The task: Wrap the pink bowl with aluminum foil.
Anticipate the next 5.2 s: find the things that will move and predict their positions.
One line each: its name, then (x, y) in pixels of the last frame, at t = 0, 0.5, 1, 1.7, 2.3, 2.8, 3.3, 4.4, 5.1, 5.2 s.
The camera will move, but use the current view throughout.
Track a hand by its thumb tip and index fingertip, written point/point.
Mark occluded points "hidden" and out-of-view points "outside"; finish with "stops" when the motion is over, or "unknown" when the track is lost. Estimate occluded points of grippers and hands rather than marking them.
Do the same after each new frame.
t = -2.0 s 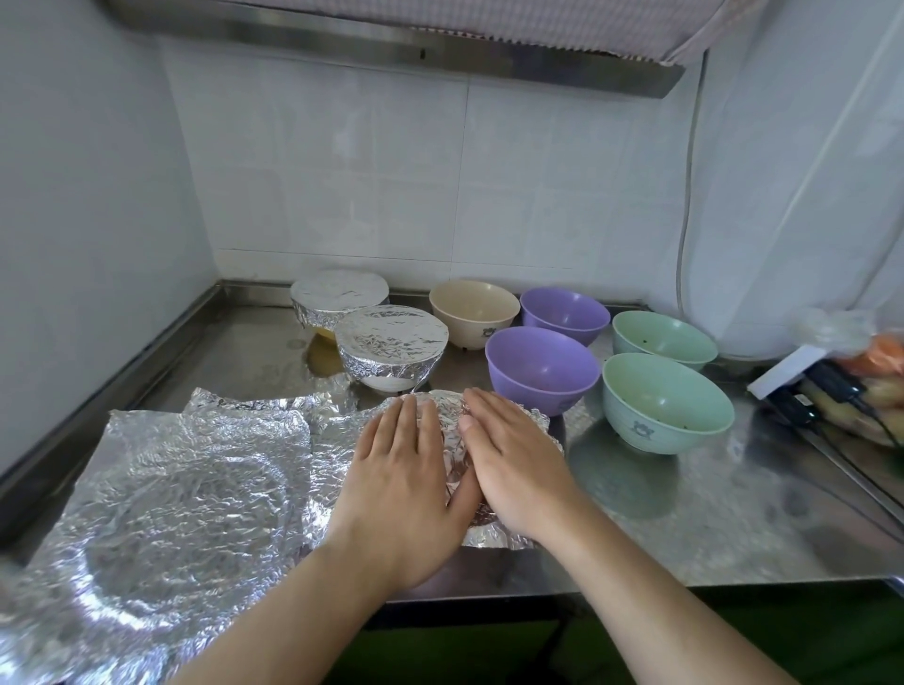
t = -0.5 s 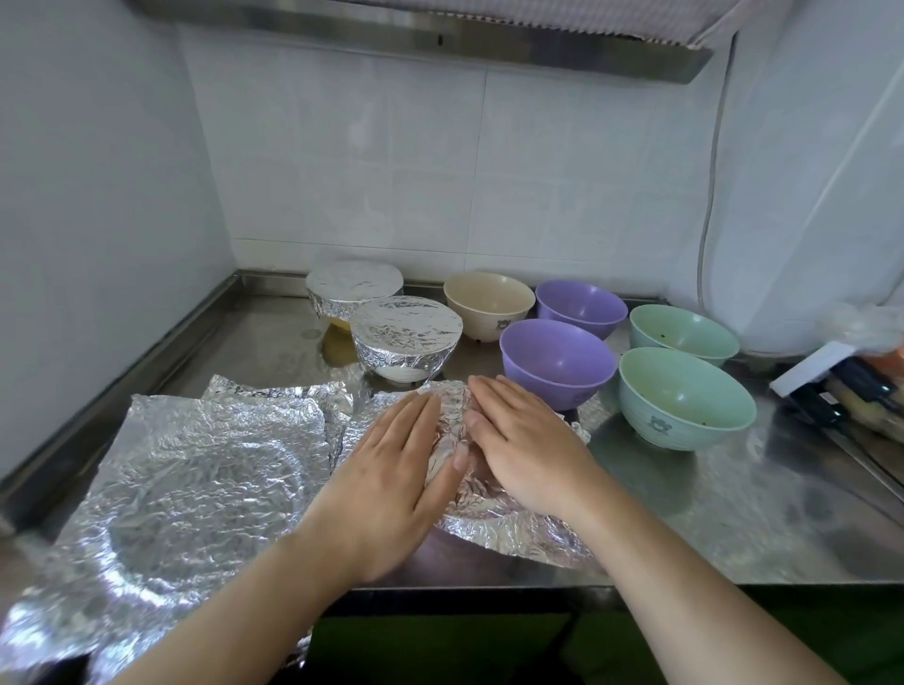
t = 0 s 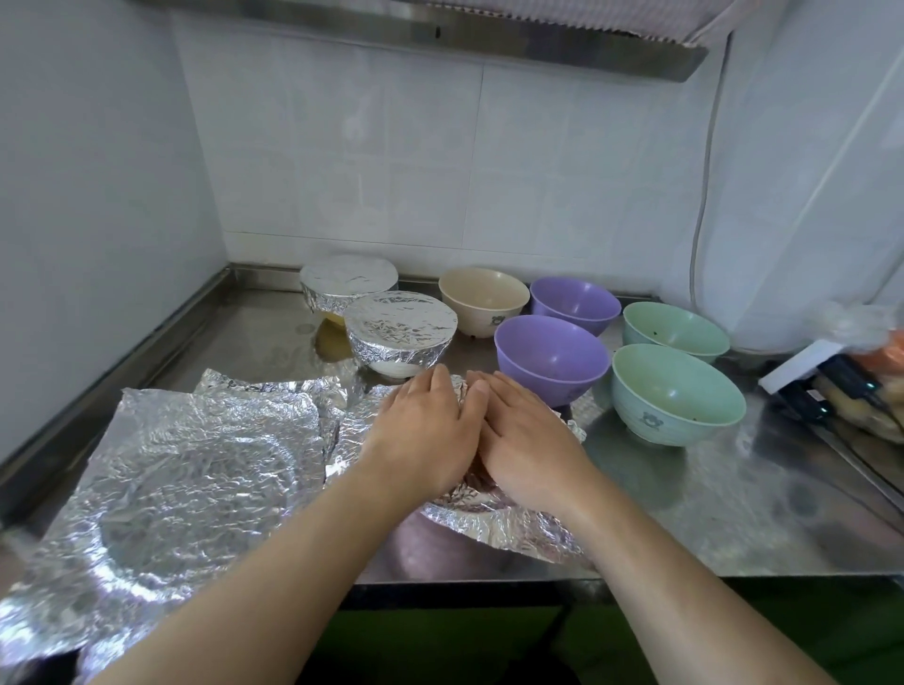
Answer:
aluminum foil sheet: (466, 477) (467, 476) (471, 472) (471, 469) (485, 476) (462, 467) (461, 464) (456, 461) (471, 461) (470, 460)
left hand: (473, 398)/(459, 396) (478, 406)/(466, 376) (459, 412)/(433, 379) (431, 439)/(439, 423) (479, 465)/(428, 409) (450, 426)/(429, 367) (451, 420)/(429, 373) (438, 402)/(436, 386) (456, 426)/(416, 387) (455, 427)/(416, 389)
right hand: (476, 414)/(471, 379) (486, 417)/(482, 381) (473, 407)/(467, 381) (486, 409)/(484, 392) (482, 404)/(476, 401) (464, 411)/(487, 402) (468, 404)/(474, 411) (472, 403)/(470, 380) (479, 407)/(487, 378) (470, 401)/(483, 369)

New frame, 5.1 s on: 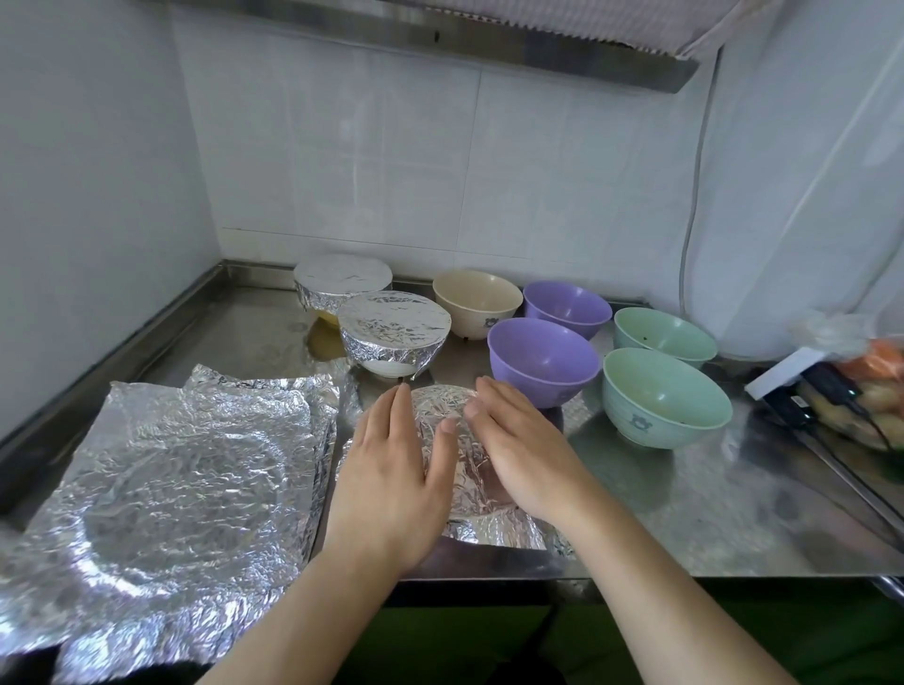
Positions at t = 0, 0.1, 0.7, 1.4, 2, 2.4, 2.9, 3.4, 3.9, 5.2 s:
left hand: (449, 423)/(409, 385) (448, 424)/(409, 387) (447, 433)/(405, 397) (446, 435)/(408, 390) (443, 400)/(428, 400) (442, 392)/(432, 426) (445, 415)/(421, 388) (433, 408)/(428, 408) (423, 422)/(418, 436) (492, 529)/(405, 368)
right hand: (472, 405)/(480, 378) (463, 400)/(476, 369) (471, 409)/(487, 363) (470, 410)/(488, 383) (489, 401)/(482, 380) (498, 409)/(484, 392) (484, 407)/(481, 391) (497, 436)/(488, 425) (489, 411)/(480, 405) (468, 511)/(516, 387)

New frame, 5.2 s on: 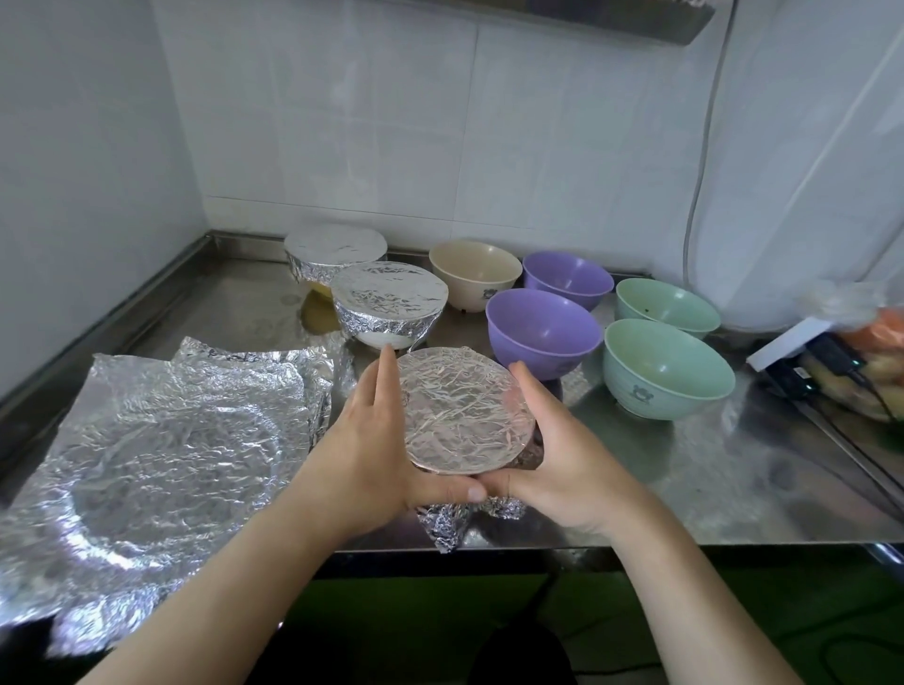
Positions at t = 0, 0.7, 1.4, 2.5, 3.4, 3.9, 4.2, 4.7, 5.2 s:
left hand: (491, 500)/(400, 338) (464, 505)/(406, 332) (483, 504)/(396, 331) (458, 509)/(401, 351) (492, 490)/(391, 332) (464, 497)/(383, 342) (476, 492)/(388, 336) (464, 504)/(394, 339) (472, 494)/(391, 342)
right hand: (466, 482)/(515, 358) (455, 500)/(519, 358) (502, 396)/(515, 343) (453, 499)/(508, 361) (464, 386)/(479, 339) (469, 485)/(495, 368) (477, 487)/(497, 364) (442, 497)/(499, 356) (461, 497)/(508, 353)

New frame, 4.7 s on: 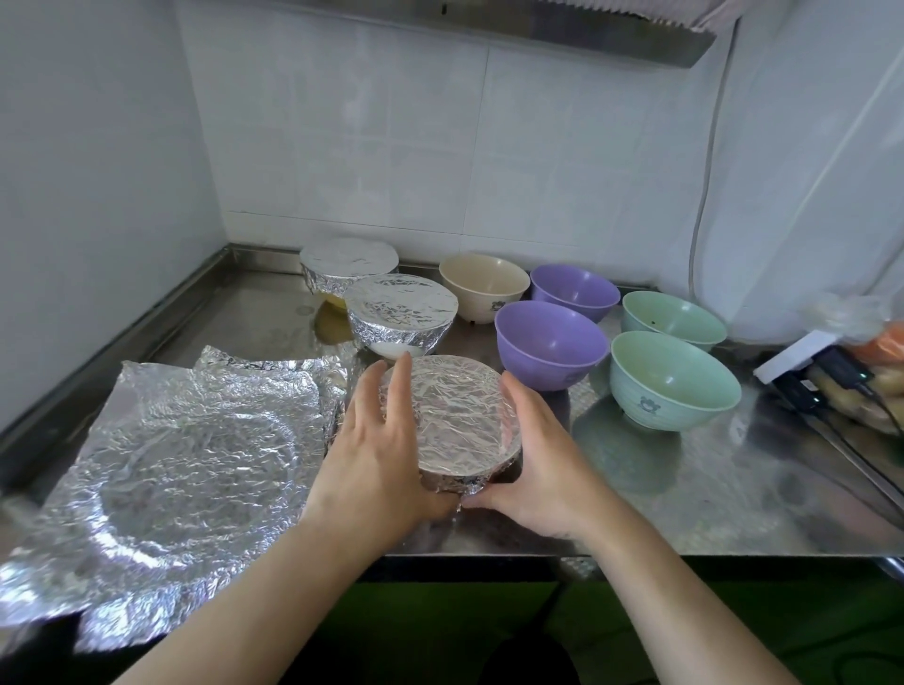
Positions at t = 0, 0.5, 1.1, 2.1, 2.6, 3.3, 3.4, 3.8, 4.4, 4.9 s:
left hand: (474, 510)/(407, 349) (482, 500)/(405, 352) (449, 504)/(390, 348) (445, 410)/(366, 363) (433, 386)/(379, 364) (441, 402)/(381, 353) (483, 464)/(392, 358) (487, 497)/(395, 356) (487, 500)/(401, 358) (487, 498)/(403, 358)
right hand: (453, 503)/(508, 367) (471, 503)/(517, 363) (455, 498)/(514, 356) (477, 373)/(488, 350) (479, 376)/(488, 355) (493, 412)/(505, 367) (475, 429)/(501, 364) (500, 479)/(504, 378) (497, 484)/(504, 375) (488, 493)/(501, 377)

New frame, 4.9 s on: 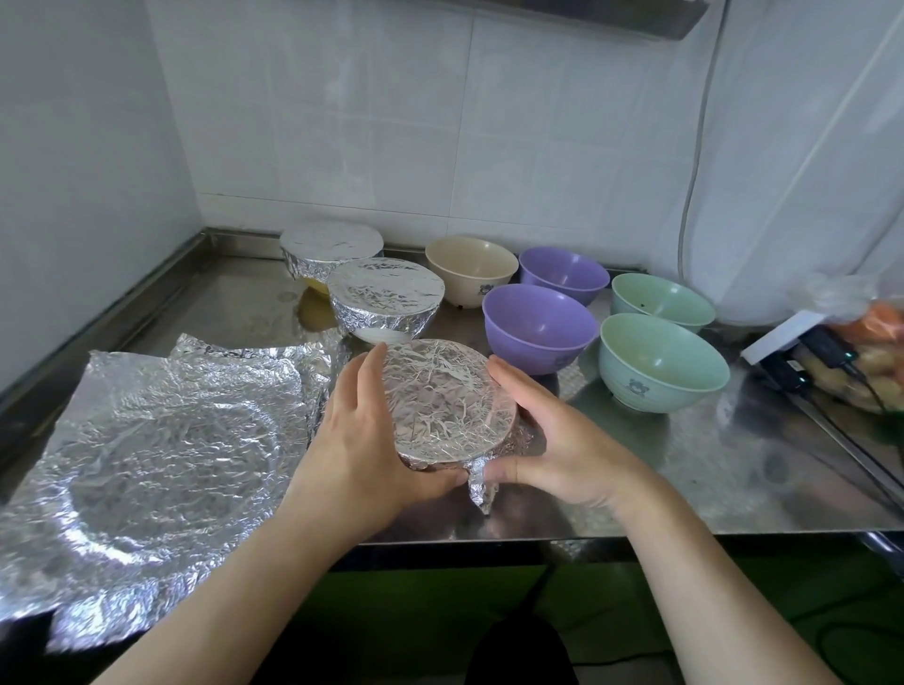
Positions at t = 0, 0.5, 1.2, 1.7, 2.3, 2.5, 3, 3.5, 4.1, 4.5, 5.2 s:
left hand: (475, 484)/(386, 343) (483, 496)/(385, 338) (477, 479)/(386, 339) (479, 478)/(382, 345) (474, 482)/(384, 347) (485, 489)/(382, 342) (466, 489)/(389, 341) (463, 489)/(392, 344) (494, 466)/(371, 331) (482, 474)/(386, 334) (473, 470)/(362, 336)
right hand: (475, 479)/(489, 361) (466, 480)/(487, 355) (506, 447)/(479, 371) (505, 468)/(478, 372) (455, 476)/(479, 358) (458, 481)/(483, 353) (464, 471)/(489, 357) (471, 469)/(487, 359) (485, 342)/(481, 324) (492, 351)/(479, 340) (485, 356)/(480, 345)

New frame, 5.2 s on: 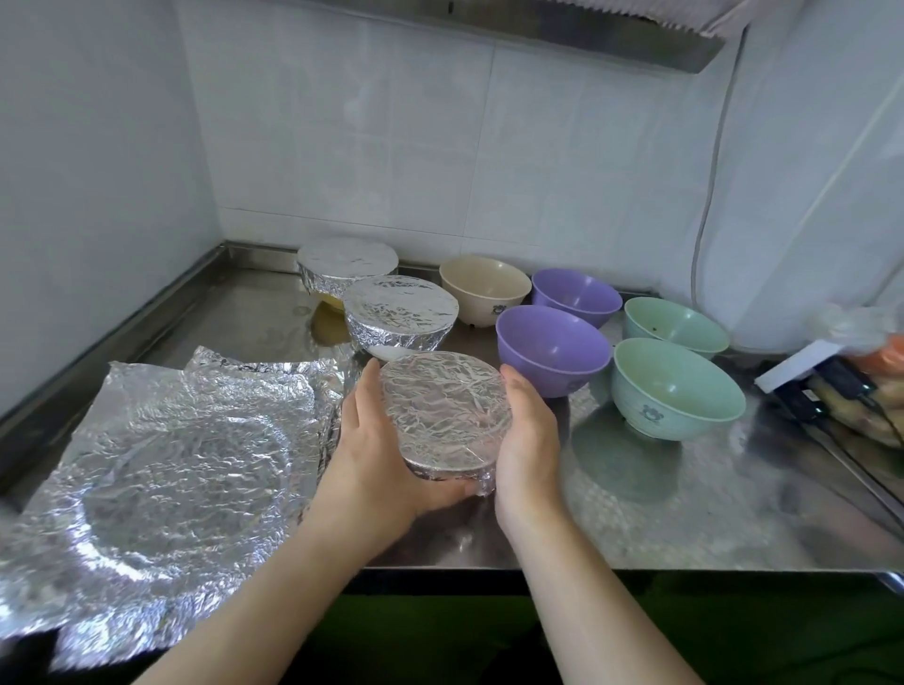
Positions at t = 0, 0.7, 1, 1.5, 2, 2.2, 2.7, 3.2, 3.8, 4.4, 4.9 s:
aluminum foil sheet: (445, 412) (452, 415) (451, 414) (451, 412) (450, 414) (451, 413) (452, 414) (466, 406) (473, 418) (477, 419) (462, 415)
pink bowl: (445, 431) (452, 433) (451, 432) (451, 430) (450, 432) (451, 432) (451, 432) (465, 424) (472, 435) (476, 437) (461, 433)
left hand: (487, 496)/(379, 356) (466, 504)/(385, 362) (460, 496)/(401, 358) (459, 496)/(404, 370) (469, 497)/(389, 363) (463, 493)/(399, 367) (493, 503)/(370, 374) (494, 482)/(397, 390) (500, 502)/(427, 396) (500, 502)/(405, 376) (491, 489)/(388, 374)
right hand: (500, 380)/(494, 367) (461, 502)/(520, 378) (476, 493)/(510, 375) (467, 493)/(506, 380) (457, 497)/(501, 374) (457, 500)/(492, 389) (470, 492)/(503, 407) (486, 472)/(523, 385) (537, 421)/(530, 400) (553, 414)/(535, 384) (491, 448)/(505, 391)

